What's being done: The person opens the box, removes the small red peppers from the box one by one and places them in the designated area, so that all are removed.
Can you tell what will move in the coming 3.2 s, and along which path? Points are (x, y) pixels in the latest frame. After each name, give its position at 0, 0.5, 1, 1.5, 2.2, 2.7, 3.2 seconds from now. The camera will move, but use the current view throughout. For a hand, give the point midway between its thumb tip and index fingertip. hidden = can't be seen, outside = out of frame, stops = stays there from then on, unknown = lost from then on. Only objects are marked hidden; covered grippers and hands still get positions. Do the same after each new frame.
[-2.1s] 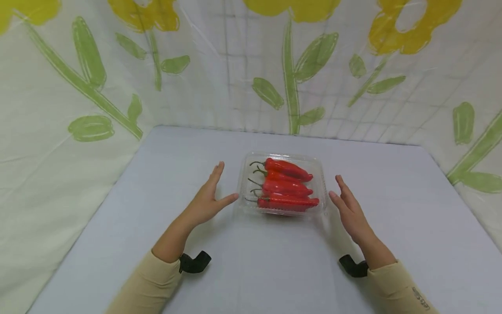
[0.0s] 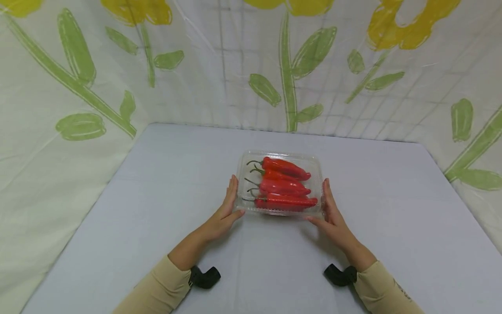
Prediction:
clear plastic clamshell box: (280, 183) (280, 184) (279, 184) (279, 185) (279, 184) (281, 179) (279, 167)
right hand: (313, 199) (315, 200) (315, 201) (316, 199) (317, 199) (324, 166) (316, 147)

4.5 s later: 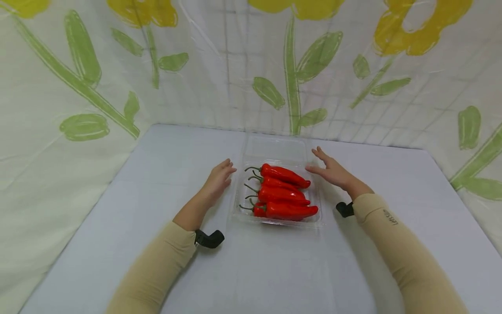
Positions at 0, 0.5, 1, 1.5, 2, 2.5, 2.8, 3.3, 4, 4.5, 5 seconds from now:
small red pepper: (283, 174) (283, 174) (283, 174) (282, 174) (282, 174) (280, 168) (282, 161) (304, 152) (327, 147) (331, 150) (326, 156)
left hand: (229, 164) (231, 186) (235, 194) stops
right hand: (307, 157) (294, 158) (278, 168) (272, 171) (271, 172) (272, 168) (275, 161) (302, 144) (328, 136) (332, 140) (326, 147)

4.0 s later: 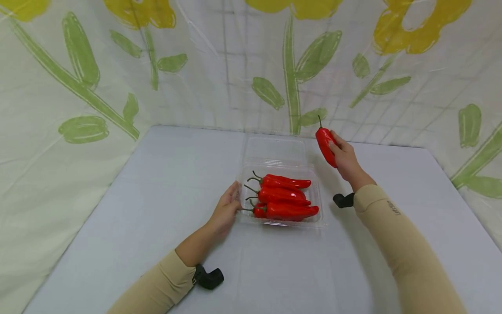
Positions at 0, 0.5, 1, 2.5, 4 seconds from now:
small red pepper: (327, 147) (331, 149) (326, 156) stops
right hand: (328, 136) (332, 140) (326, 147) (327, 142) (270, 180)

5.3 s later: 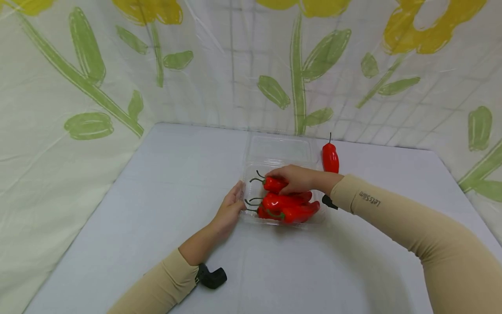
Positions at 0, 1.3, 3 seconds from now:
small red pepper: (280, 185) (290, 167) (354, 155)
right hand: (269, 187) (280, 166) (350, 143)

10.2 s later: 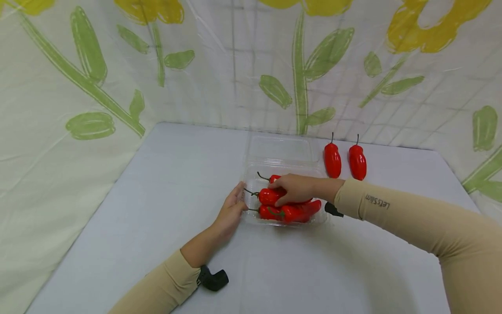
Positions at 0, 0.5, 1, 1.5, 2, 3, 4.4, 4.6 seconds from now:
small red pepper: (281, 197) (281, 196) (281, 189) (288, 185) (297, 182) (327, 180) (373, 168) (377, 168)
right hand: (268, 200) (268, 199) (266, 188) (274, 182) (286, 178) (321, 172) (372, 156) (376, 154)

